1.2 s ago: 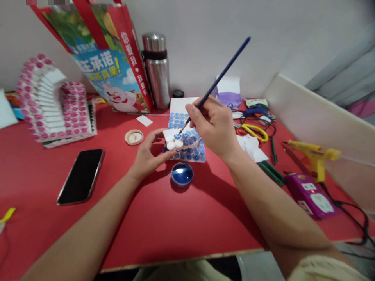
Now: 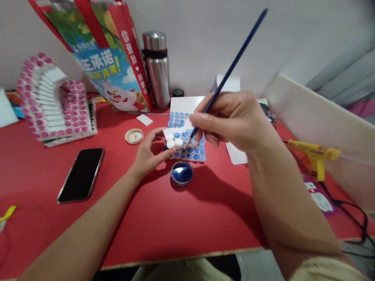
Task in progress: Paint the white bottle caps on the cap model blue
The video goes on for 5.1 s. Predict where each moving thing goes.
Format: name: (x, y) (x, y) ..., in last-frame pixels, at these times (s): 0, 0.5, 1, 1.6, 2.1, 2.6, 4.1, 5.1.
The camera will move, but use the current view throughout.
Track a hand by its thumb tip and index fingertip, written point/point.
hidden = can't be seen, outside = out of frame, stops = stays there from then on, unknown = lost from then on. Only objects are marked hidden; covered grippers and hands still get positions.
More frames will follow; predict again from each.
long blue paintbrush: (226, 80) (195, 139) (195, 140) (224, 89) (219, 84) (215, 87) (216, 86) (214, 88)
right hand: (179, 116)/(195, 126) (187, 160)/(187, 167) (186, 160)/(185, 165) (196, 87)/(207, 106) (184, 94)/(194, 113) (180, 96)/(191, 117) stops

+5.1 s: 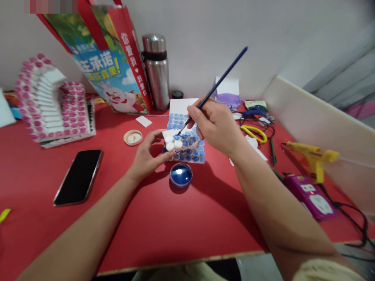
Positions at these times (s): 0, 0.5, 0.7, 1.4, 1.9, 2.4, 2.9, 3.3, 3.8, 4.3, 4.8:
long blue paintbrush: (213, 91) (218, 86) (215, 89) (213, 90) (211, 91) (217, 87) (213, 89) (229, 78) (253, 82) (217, 128) (249, 124)
right hand: (181, 100)/(192, 117) (183, 103)/(194, 120) (182, 104)/(194, 121) (180, 99)/(192, 119) (177, 103)/(190, 120) (179, 100)/(193, 120) (180, 101)/(193, 120) (187, 96)/(199, 114) (209, 85)/(213, 111) (190, 140)/(195, 154) (231, 114)/(225, 128)

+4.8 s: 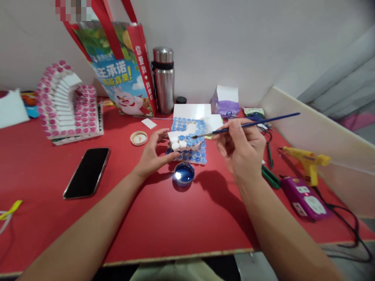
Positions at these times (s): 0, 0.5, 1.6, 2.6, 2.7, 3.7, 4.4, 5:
long blue paintbrush: (246, 126) (229, 131) (201, 143) (234, 88) (235, 88) (220, 98) stops
right hand: (231, 117)/(226, 130) (216, 122)/(216, 136) (185, 152)/(189, 159) (199, 95)/(205, 116) (200, 94)/(205, 116) (188, 109)/(196, 125) (189, 107)/(198, 125) (185, 108)/(196, 127)

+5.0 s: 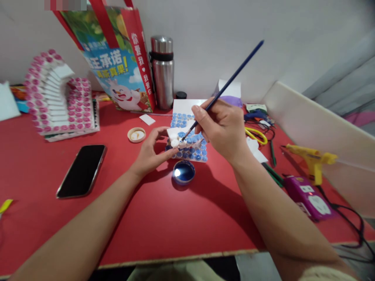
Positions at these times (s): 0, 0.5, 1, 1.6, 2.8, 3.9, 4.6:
long blue paintbrush: (223, 91) (219, 93) (218, 93) (221, 91) (221, 90) (222, 88) (209, 133)
right hand: (185, 101)/(197, 122) (186, 102)/(194, 121) (185, 104)/(194, 122) (186, 101)/(199, 121) (186, 102)/(197, 122) (182, 104)/(194, 123) (183, 148)/(191, 157)

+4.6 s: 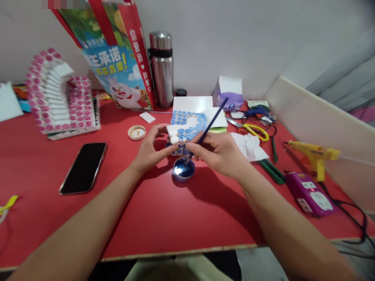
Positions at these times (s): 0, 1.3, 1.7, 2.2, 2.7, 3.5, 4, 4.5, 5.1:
long blue paintbrush: (207, 129) (232, 79) (229, 80) (221, 85) stops
right hand: (182, 144)/(190, 154) (188, 94)/(202, 113) (186, 99)/(200, 115) (184, 105)/(197, 119) (184, 103)/(198, 117) (180, 104)/(194, 118) (180, 107)/(195, 122) (182, 105)/(199, 117) (184, 106)/(200, 117)

